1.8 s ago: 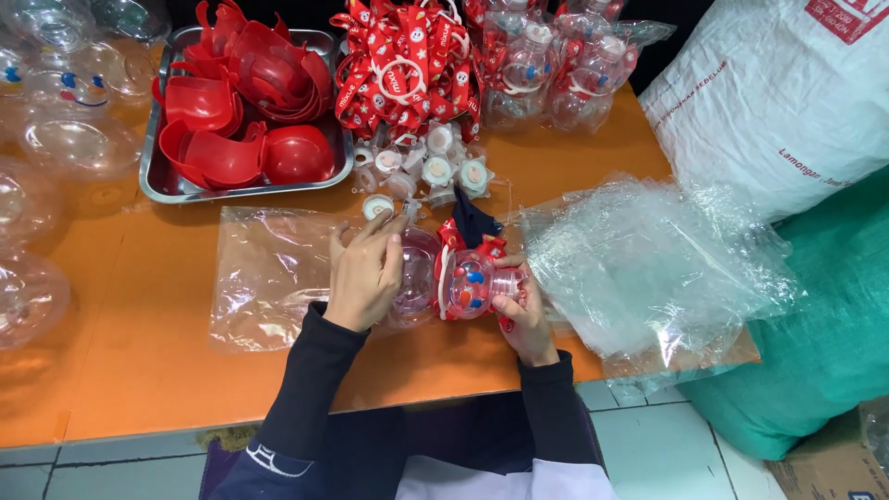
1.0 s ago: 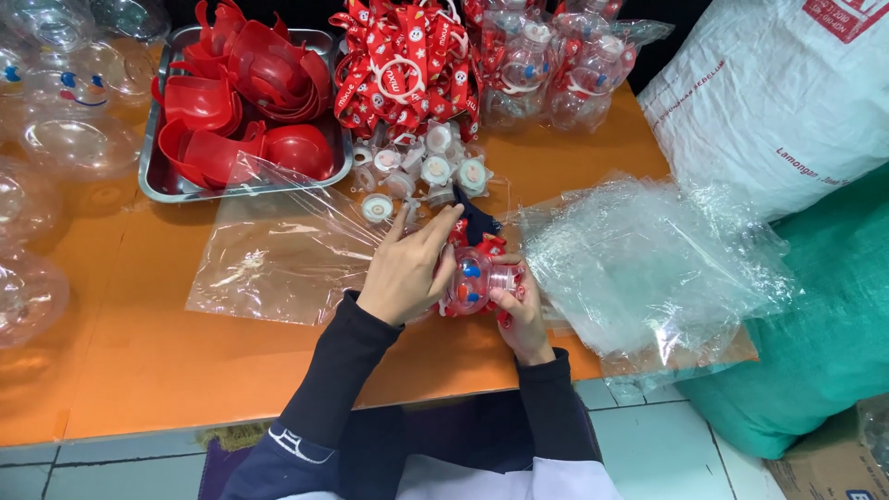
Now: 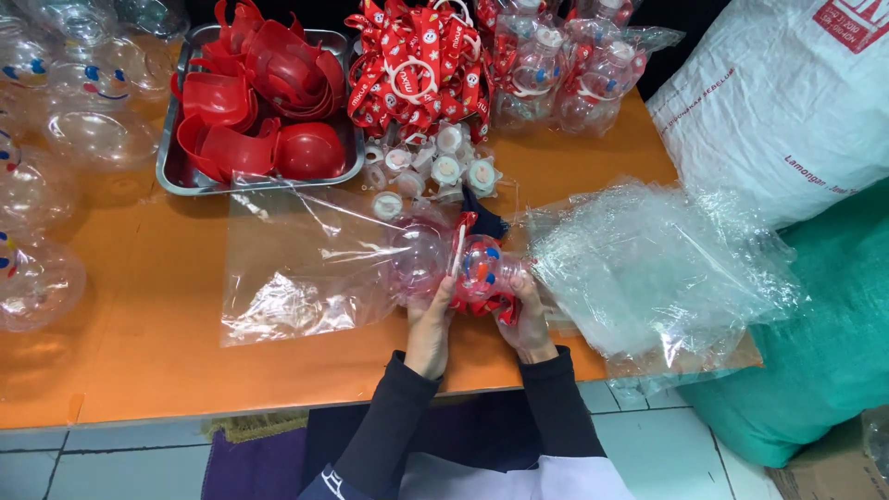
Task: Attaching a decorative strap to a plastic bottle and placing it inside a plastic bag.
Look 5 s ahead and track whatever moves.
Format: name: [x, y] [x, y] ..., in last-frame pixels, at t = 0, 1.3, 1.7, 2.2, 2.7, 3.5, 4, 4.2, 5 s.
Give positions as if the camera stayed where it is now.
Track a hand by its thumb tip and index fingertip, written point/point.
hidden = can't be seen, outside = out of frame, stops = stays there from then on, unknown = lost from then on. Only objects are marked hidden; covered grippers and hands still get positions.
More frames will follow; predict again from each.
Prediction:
clear snowman bottle with red strap: [453, 264] [434, 261] [431, 264] [433, 275] [416, 269] [438, 255] stops
clear plastic bag: [331, 261] [330, 247] [340, 242] [334, 240] [331, 219] [364, 208] [373, 208] [372, 207] [362, 214]
left hand: [459, 271]/[441, 253] [443, 273]/[421, 248] [415, 274]/[408, 258] [427, 242]/[423, 247] [451, 250]/[451, 254] [416, 292]/[421, 279] [436, 299]/[411, 281] [428, 293]/[426, 279] [435, 294]/[423, 272]
right hand: [508, 271]/[494, 263] [466, 293]/[479, 252] [457, 297]/[476, 259] [448, 310]/[465, 265] [438, 327]/[459, 272] [461, 291]/[477, 248] [467, 289]/[486, 248] [465, 291]/[484, 250] [461, 293]/[478, 250]

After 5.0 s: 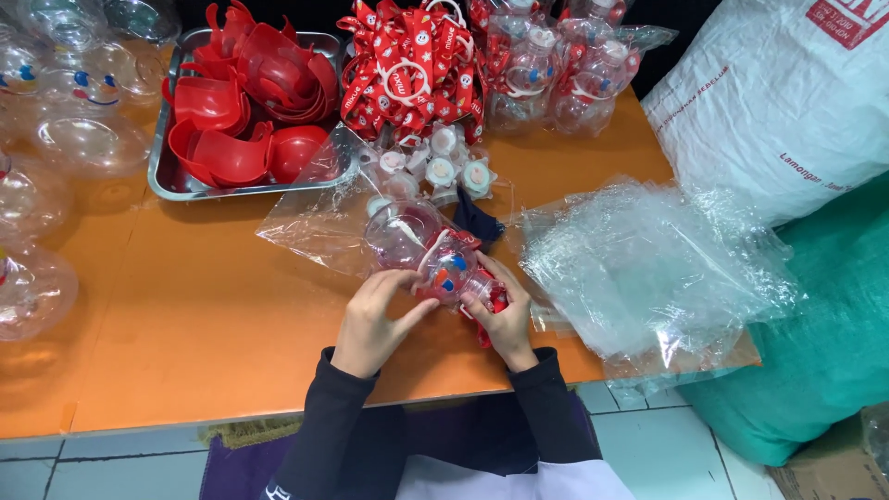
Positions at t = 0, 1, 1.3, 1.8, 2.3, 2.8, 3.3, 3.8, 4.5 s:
clear snowman bottle with red strap: [433, 257] [433, 261] [432, 263] [429, 263] [429, 263] [429, 268] [408, 276] stops
clear plastic bag: [358, 218] [358, 222] [355, 227] [350, 231] [347, 233] [339, 233] [349, 257] [364, 263] [387, 279]
left hand: [433, 298]/[421, 276] [413, 295]/[416, 286] [415, 296]/[422, 292] [414, 294]/[418, 287] [436, 284]/[436, 286] [398, 300]/[352, 288] [414, 284]/[395, 271] [437, 286]/[417, 262] [476, 299]/[451, 276]
right hand: [459, 296]/[477, 254] [460, 294]/[477, 252] [460, 295]/[476, 255] [463, 292]/[475, 255] [463, 293]/[472, 257] [470, 297]/[473, 258] [451, 332]/[450, 266] [453, 308]/[459, 259] [471, 299]/[467, 259]

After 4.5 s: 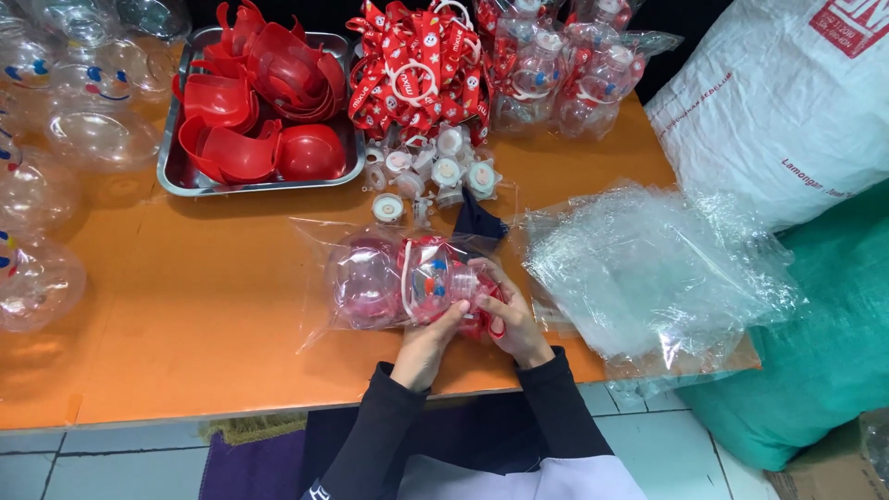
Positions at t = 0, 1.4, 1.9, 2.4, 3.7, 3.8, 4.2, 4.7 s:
clear snowman bottle with red strap: [411, 281] [426, 279] [441, 254] [423, 276] [411, 263] [412, 265] [408, 262] [409, 273]
clear plastic bag: [392, 278] [421, 275] [440, 251] [436, 264] [419, 243] [420, 244] [417, 234] [413, 252]
left hand: [480, 299]/[455, 276] [442, 303]/[444, 283] [396, 324]/[411, 291] [414, 325]/[397, 218] [427, 304]/[370, 218] [433, 303]/[380, 217] [433, 309]/[382, 216] [430, 319]/[383, 224]
right hand: [475, 299]/[471, 260] [484, 289]/[470, 257] [504, 251]/[472, 222] [453, 272]/[420, 238] [391, 225]/[389, 229] [368, 238]/[376, 235] [371, 206]/[414, 214] [335, 203]/[375, 217]

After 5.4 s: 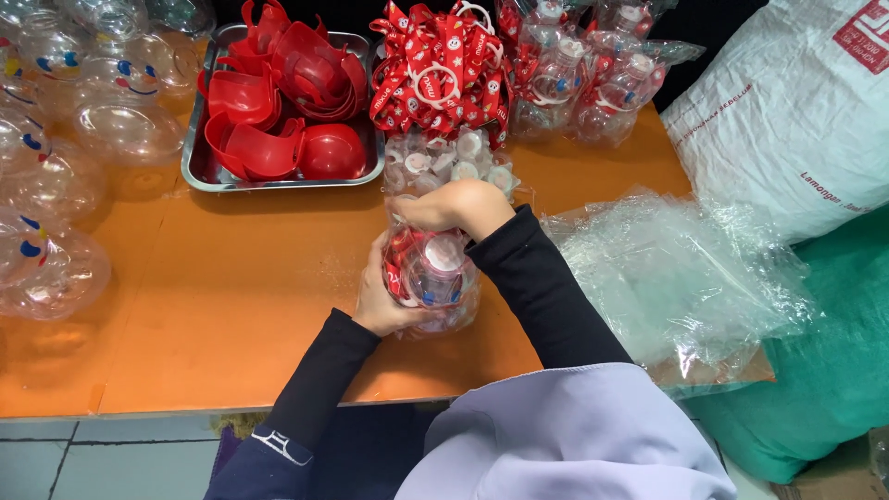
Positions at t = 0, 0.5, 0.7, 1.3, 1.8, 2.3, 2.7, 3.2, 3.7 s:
clear snowman bottle with red strap: [433, 274] [428, 267] [433, 268] [435, 273] [444, 265] [444, 265] [445, 239] [434, 239] [434, 242]
clear plastic bag: [433, 253] [428, 237] [432, 242] [428, 256] [432, 261] [436, 238] [438, 225] stops
left hand: [442, 316]/[397, 227] [437, 312]/[389, 215] [429, 310]/[387, 215] [423, 268]/[394, 190] [388, 219]/[390, 192] [372, 187]/[403, 178] [420, 288]/[385, 173] [443, 283]/[405, 191] [448, 281]/[406, 190]
right hand: [394, 205]/[425, 212] [428, 151]/[424, 136] [510, 159]/[523, 97] [464, 219]/[454, 208] [486, 219]/[466, 205] [501, 208]/[485, 194] [452, 276]/[493, 180] [442, 269]/[482, 173] [431, 281]/[469, 184]

